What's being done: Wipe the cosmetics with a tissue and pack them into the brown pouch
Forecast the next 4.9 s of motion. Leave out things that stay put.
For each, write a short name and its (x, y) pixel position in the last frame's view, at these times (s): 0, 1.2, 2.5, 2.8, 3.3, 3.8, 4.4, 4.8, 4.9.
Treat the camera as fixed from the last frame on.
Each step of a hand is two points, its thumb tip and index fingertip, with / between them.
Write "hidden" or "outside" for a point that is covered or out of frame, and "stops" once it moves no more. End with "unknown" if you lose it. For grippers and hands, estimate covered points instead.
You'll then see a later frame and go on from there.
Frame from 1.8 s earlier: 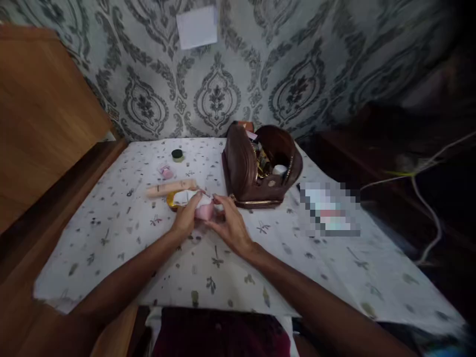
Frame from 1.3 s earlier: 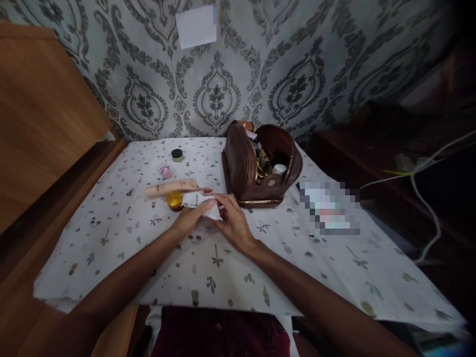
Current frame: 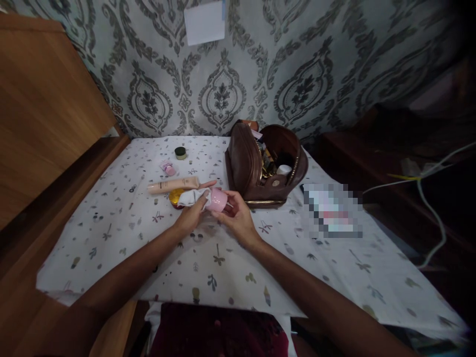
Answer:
pink cosmetic jar: (218, 201) (309, 137) (294, 122) (278, 135) (266, 148) (260, 154) (264, 150) stops
white tissue: (193, 197) hidden (258, 149) (255, 147) (254, 147) (254, 148) (256, 138) (212, 152) (196, 161)
right hand: (212, 213)/(221, 194) (306, 148)/(319, 124) (292, 129)/(296, 115) (282, 143)/(281, 129) (266, 150)/(266, 146) (261, 147)/(257, 145) (266, 148)/(259, 142) (276, 134)/(267, 136) (275, 132)/(265, 133)

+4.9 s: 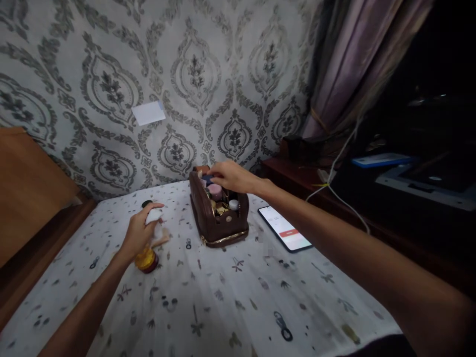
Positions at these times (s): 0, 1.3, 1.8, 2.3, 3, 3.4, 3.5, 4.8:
white tissue: (154, 217) hidden hidden hidden (175, 262) (171, 256) (171, 256) (165, 261)
red jar with gold lid: (147, 260) (147, 260) (147, 260) (161, 260) (184, 260) (180, 253) (180, 255) (177, 256)
left hand: (158, 217)/(164, 207) (152, 212)/(153, 202) (145, 216)/(148, 206) (156, 258)/(159, 245) (180, 268)/(182, 244) (167, 259)/(177, 243) (166, 257)/(175, 242) (170, 260)/(175, 241)
right hand: (212, 180)/(207, 180) (174, 265)/(175, 266) (174, 266)/(175, 266) (177, 268)/(173, 266) (173, 276)/(177, 258) (175, 270)/(178, 249) (175, 274)/(177, 250) (173, 270)/(174, 249)

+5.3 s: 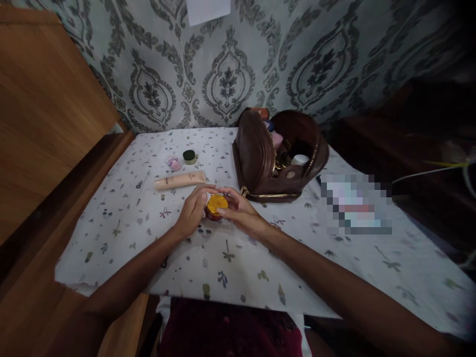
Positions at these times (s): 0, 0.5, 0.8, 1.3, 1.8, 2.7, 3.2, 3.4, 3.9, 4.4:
white tissue: (207, 199) (206, 203) (206, 204) (208, 208) (217, 210) (210, 207) (217, 207) (227, 212) (227, 210) (226, 208)
red jar with gold lid: (217, 206) (220, 207) (219, 208) (222, 211) (227, 208) (224, 211) (228, 211) (241, 214) (227, 214) (233, 209)
left hand: (205, 192)/(218, 195) (214, 198)/(215, 198) (211, 196)/(213, 200) (214, 202)/(221, 201) (216, 221)/(227, 218) (216, 209)/(215, 196) (223, 205)/(222, 202) (234, 218)/(229, 208) (226, 190)/(217, 205) (229, 205)/(233, 196)
right hand: (217, 210)/(216, 192) (211, 218)/(213, 194) (217, 217)/(211, 192) (213, 221)/(216, 204) (215, 217)/(212, 197) (211, 223)/(214, 203) (218, 223)/(220, 207) (225, 223)/(225, 206) (227, 225)/(227, 204) (228, 220)/(227, 200)

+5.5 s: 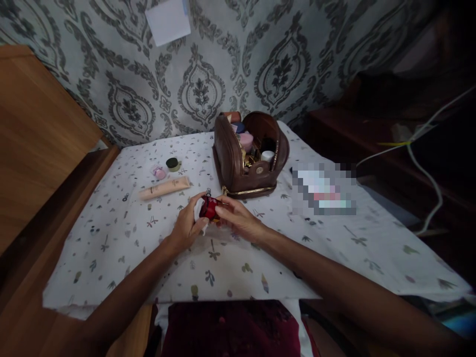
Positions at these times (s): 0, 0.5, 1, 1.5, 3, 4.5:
white tissue: (199, 212) (201, 219) (200, 214) (196, 218) (204, 222) hidden
red jar with gold lid: (210, 208) (211, 208) (214, 207) (211, 211) (251, 151) (250, 152)
left hand: (208, 215)/(205, 193) (204, 203)/(213, 205) (206, 200)/(209, 212) (200, 198)/(192, 218) (206, 209)/(196, 224) (171, 169)/(172, 155)
right hand: (215, 208)/(210, 206) (209, 219)/(209, 200) (219, 211)/(205, 204) (210, 218)/(207, 198) (254, 152)/(247, 147) (191, 214)/(208, 225)

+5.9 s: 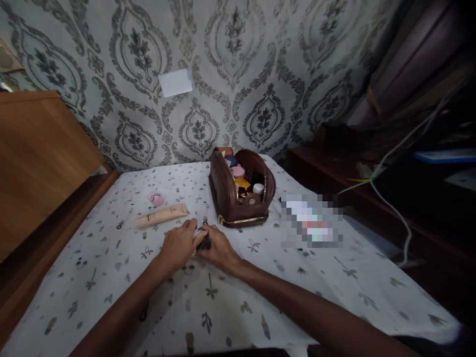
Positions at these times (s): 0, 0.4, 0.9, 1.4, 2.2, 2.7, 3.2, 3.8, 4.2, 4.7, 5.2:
white tissue: (197, 236) (187, 245) (187, 246) (187, 245) (183, 252) (184, 248) (184, 250) (183, 249) (181, 251) (182, 247) (180, 253)
green jar with dark lid: (204, 241) (197, 241) (195, 236) (194, 234) (192, 238) (192, 240) (196, 235) (195, 240) (195, 239) (193, 237) (191, 235)
left hand: (201, 230)/(197, 230) (194, 224)/(193, 232) (190, 222)/(197, 226) (192, 222)/(194, 229) (193, 224)/(196, 232) (195, 226)/(186, 229) (193, 223)/(193, 228) (193, 223)/(189, 227) (194, 223)/(193, 230) (190, 221)/(187, 228) (197, 230)/(193, 229)
right hand: (195, 250)/(194, 234) (193, 254)/(192, 231) (189, 249)/(193, 228) (191, 245)/(192, 224) (189, 248)/(193, 226) (188, 252)/(191, 230) (190, 248)/(193, 224) (188, 255)/(190, 229) stops

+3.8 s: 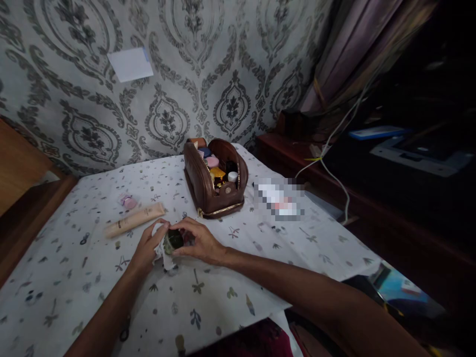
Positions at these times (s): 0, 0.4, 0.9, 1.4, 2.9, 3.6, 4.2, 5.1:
white tissue: (163, 252) (161, 255) (161, 251) (160, 257) (167, 263) (168, 261) stops
green jar with dark lid: (173, 240) (174, 239) (171, 238) (170, 241) (181, 228) (199, 190) (224, 177) (223, 180)
left hand: (169, 222)/(167, 226) (171, 222)/(172, 229) (166, 221)/(165, 229) (175, 229)/(172, 228) (179, 238)/(182, 229) (184, 237)/(188, 242) stops
right hand: (169, 257)/(168, 229) (169, 255)/(168, 228) (170, 253)/(170, 229) (173, 253)/(170, 229) (182, 237)/(179, 216) (199, 200)/(200, 177) (222, 179)/(220, 167) (221, 183)/(218, 173)

